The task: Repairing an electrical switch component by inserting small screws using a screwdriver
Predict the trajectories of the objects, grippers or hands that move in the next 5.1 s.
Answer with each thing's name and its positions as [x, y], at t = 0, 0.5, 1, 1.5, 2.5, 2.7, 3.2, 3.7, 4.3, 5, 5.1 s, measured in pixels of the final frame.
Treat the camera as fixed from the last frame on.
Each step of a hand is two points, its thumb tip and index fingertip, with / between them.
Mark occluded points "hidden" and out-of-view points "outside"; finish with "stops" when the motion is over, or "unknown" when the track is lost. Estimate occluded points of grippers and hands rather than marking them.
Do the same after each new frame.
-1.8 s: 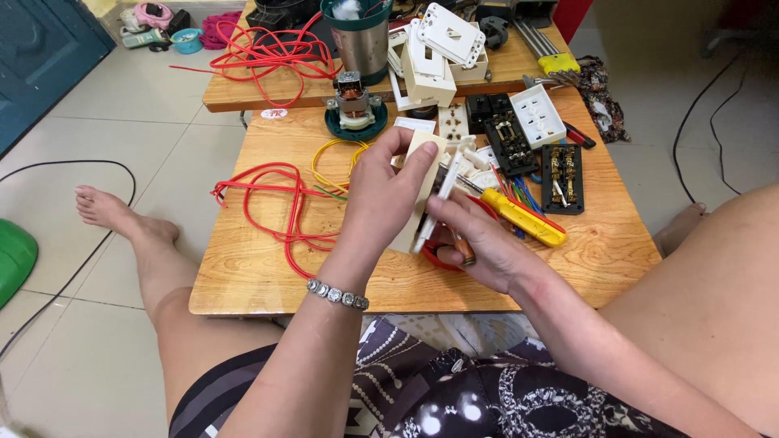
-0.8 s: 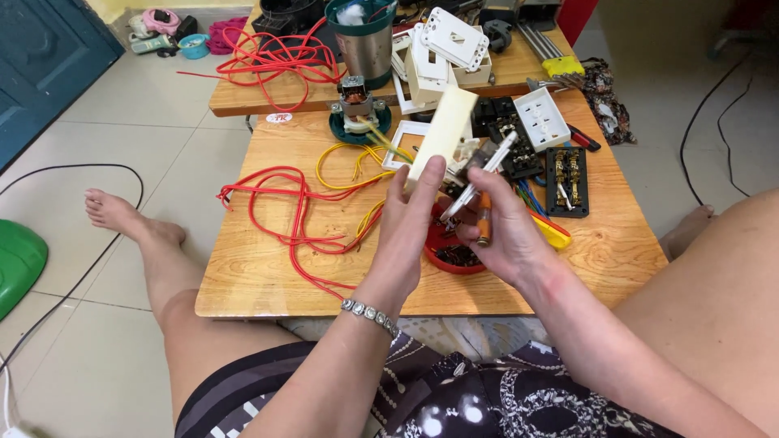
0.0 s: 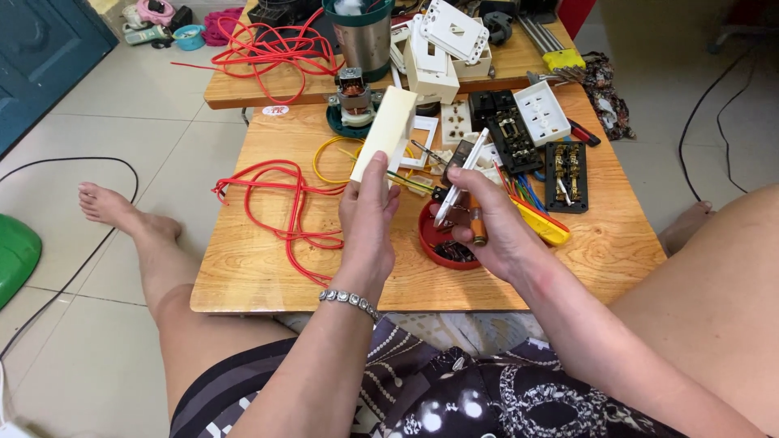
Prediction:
cream plastic mounting box: [385, 135] [394, 139] [396, 144] [363, 137] [397, 92] [411, 78] [424, 65] [470, 98] stops
white switch plate with green wire: [460, 178] [464, 177] [468, 178] [486, 174] [538, 151] [537, 144] [522, 129] [461, 157] [388, 193] [398, 199] [398, 199]
small orange screwdriver: [477, 221] [483, 225] [485, 221] [497, 213] [527, 193] [523, 194] [512, 193] [475, 216] [505, 186] [417, 224] [412, 225]
short yellow wire: [409, 183] [414, 184] [419, 185] [422, 187] [476, 101] [469, 95] [451, 95] [369, 116] [349, 169] [350, 148] [351, 149]
left hand: [387, 153]/[377, 171] [384, 154]/[355, 146] [389, 158]/[345, 149] [347, 155]/[338, 164] [382, 119]/[380, 130] [398, 98]/[391, 121] [390, 95]/[382, 109] [442, 157]/[433, 154] [383, 200]/[378, 183] [365, 204]/[376, 198] [366, 204]/[377, 197]
right hand: [449, 170]/[455, 179] [453, 164]/[461, 182] [459, 164]/[463, 179] [478, 156]/[476, 175] [564, 115]/[523, 156] [566, 111]/[522, 151] [549, 104]/[506, 132] [473, 147]/[451, 156] [492, 213]/[498, 210] [428, 242]/[420, 226] [426, 241]/[419, 230]

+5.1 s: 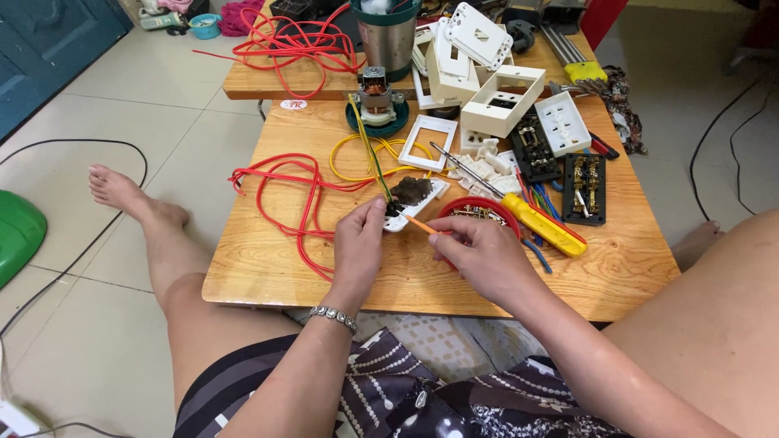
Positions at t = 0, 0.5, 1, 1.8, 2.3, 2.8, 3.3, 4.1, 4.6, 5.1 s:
short yellow wire: [368, 146] [373, 146] [377, 142] [379, 143] [379, 144] [386, 151] [390, 156] [380, 147] stops

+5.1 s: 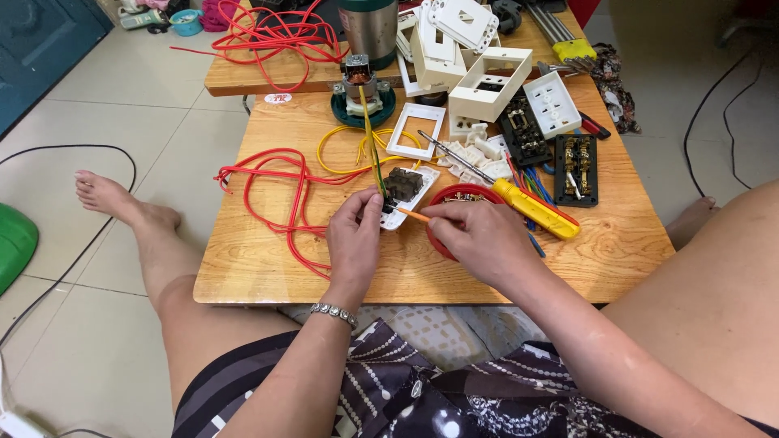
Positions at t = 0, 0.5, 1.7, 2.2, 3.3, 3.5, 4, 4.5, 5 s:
white switch plate with green wire: [403, 192] [402, 193] [401, 210] [393, 207] [402, 195] stops
small orange screwdriver: [417, 217] [421, 217] [411, 187] [423, 179] [547, 200] [514, 179] [420, 209] [414, 211] [414, 212]
short yellow wire: [369, 135] [366, 135] [375, 132] [404, 162] [525, 167] [528, 171] [536, 182] stops
left hand: [377, 199]/[385, 195] [377, 198]/[385, 195] [387, 200]/[395, 198] [416, 220]/[398, 198] [392, 202]/[390, 195] [379, 198]/[385, 193] [384, 200]/[379, 190] [386, 211]/[380, 192] [381, 211]/[381, 190]
right hand: [438, 228]/[425, 219] [435, 233]/[423, 218] [400, 195]/[392, 179] [401, 180]/[410, 176] [549, 150]/[545, 152] [490, 169]/[499, 153] [439, 222]/[433, 214] [433, 220]/[425, 219] [431, 222]/[423, 220]

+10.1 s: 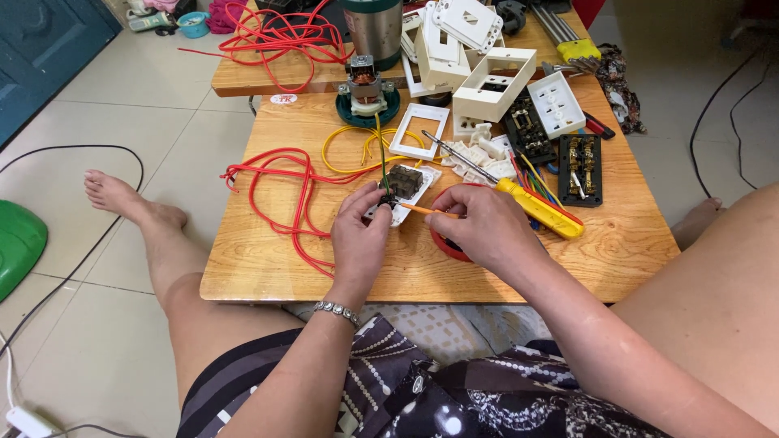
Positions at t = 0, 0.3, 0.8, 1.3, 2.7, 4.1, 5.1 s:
right hand: [434, 226]/[437, 218] [434, 228]/[436, 220] [432, 227]/[434, 220] [433, 230]/[436, 222] [434, 223]/[431, 231] stops

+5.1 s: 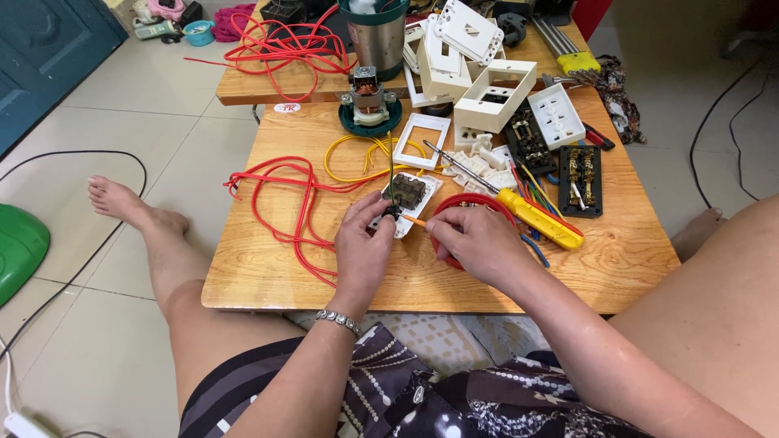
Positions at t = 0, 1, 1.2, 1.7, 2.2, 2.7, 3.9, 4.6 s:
right hand: [435, 229]/[428, 242] [435, 228]/[427, 242] [429, 229]/[429, 234] [435, 232]/[428, 249] [435, 235]/[426, 247] [434, 241]/[425, 238] [432, 239]/[427, 231] [442, 233]/[437, 227]

